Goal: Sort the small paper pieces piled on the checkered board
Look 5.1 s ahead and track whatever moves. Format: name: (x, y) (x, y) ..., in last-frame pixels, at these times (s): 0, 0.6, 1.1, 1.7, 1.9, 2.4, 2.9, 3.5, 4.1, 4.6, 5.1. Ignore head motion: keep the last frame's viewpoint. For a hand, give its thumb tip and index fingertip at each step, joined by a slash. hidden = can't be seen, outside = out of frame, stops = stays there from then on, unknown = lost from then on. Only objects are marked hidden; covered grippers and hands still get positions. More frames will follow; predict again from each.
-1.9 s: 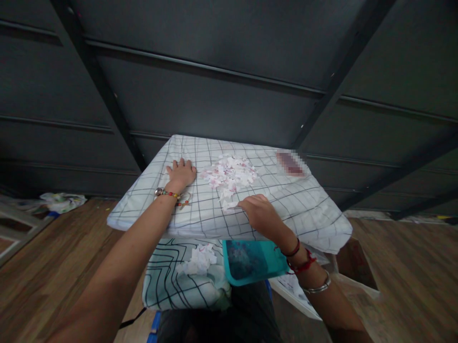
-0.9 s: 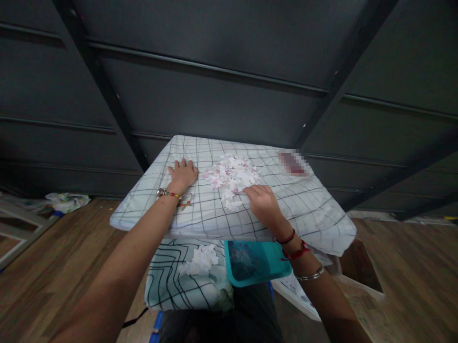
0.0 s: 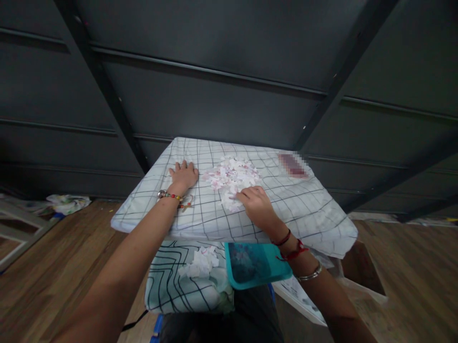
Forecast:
metal tweezers: (233, 198) (245, 209) (243, 207) (249, 200) (240, 202) (243, 205) (223, 211) (225, 217) (216, 218) (212, 225) (233, 195)
small bunch of white paper scraps: (231, 203) (231, 203) (231, 203) (231, 203) (231, 203) (232, 211) (223, 221) (222, 226) (212, 226) (203, 258) hidden
right hand: (241, 197)/(238, 199) (256, 206)/(250, 212) (254, 206)/(248, 209) (258, 203)/(252, 202) (251, 207)/(244, 206) (252, 209)/(246, 208) (232, 216)/(225, 212) (233, 225)/(226, 220) (226, 225)/(218, 221) (221, 232)/(213, 228) (241, 196)/(235, 195)

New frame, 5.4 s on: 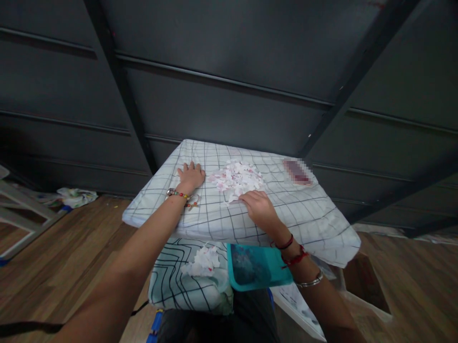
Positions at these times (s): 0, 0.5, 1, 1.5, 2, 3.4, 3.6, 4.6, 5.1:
metal tweezers: (236, 200) (233, 202) (239, 196) (241, 196) (237, 200) (263, 231) (266, 236) (233, 206) (239, 197)
right hand: (245, 201)/(238, 201) (241, 203)/(235, 204) (248, 199)/(243, 200) (248, 200)/(244, 200) (247, 203)/(240, 205) (274, 229)/(263, 233) (277, 234)/(267, 238) (241, 204)/(236, 207) (251, 199)/(242, 198)

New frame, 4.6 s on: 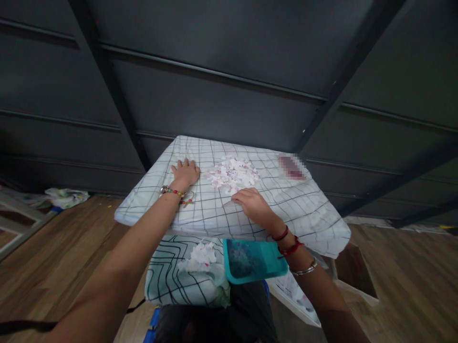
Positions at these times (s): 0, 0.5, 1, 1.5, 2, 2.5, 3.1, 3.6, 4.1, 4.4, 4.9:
metal tweezers: (228, 202) (234, 193) (244, 195) (246, 193) (245, 194) (245, 192) (243, 195) (241, 196) (236, 190) stops
right hand: (236, 200)/(232, 203) (246, 195)/(237, 194) (256, 197)/(248, 199) (258, 195)/(249, 196) (258, 195)/(249, 197) (257, 193)/(248, 195) (255, 194)/(246, 195) (250, 195)/(245, 198) (247, 190)/(239, 192) stops

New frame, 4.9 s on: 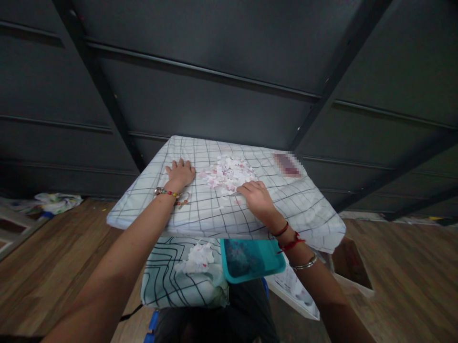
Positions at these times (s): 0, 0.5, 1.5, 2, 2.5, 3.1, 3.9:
metal tweezers: (234, 191) (234, 189) (244, 197) (244, 201) (249, 217) (256, 229) (236, 187)
pink-marked paper scrap: hidden (233, 191) (243, 204) (244, 208) (248, 220) hidden hidden
right hand: (244, 192)/(238, 193) (244, 190)/(238, 192) (254, 196)/(247, 198) (252, 200)/(247, 203) (259, 215)/(253, 219) (268, 227)/(258, 230) (246, 191)/(238, 189)

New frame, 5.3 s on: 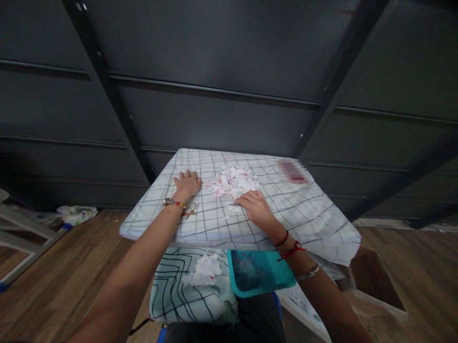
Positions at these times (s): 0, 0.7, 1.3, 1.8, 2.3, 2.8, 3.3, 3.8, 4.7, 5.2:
right hand: (245, 203)/(234, 204) (244, 203)/(234, 205) (244, 201)/(234, 200) (244, 202)/(234, 203) (243, 203)/(234, 203) (241, 205)/(234, 207) (247, 203)/(244, 207) stops

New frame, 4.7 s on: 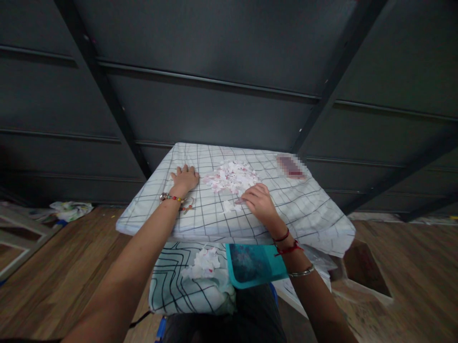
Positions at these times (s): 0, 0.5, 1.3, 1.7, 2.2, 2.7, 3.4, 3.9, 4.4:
metal tweezers: (238, 200) (239, 200) (239, 201) (241, 198) (247, 196) (249, 199) (244, 193) (241, 195) (226, 200)
right hand: (246, 198)/(241, 201) (247, 197)/(241, 202) (247, 197)/(241, 202) (248, 196)/(243, 200) (257, 194)/(249, 198) (257, 195)/(252, 200) (253, 197)/(247, 195) (250, 199)/(242, 197) (235, 201)/(228, 201)

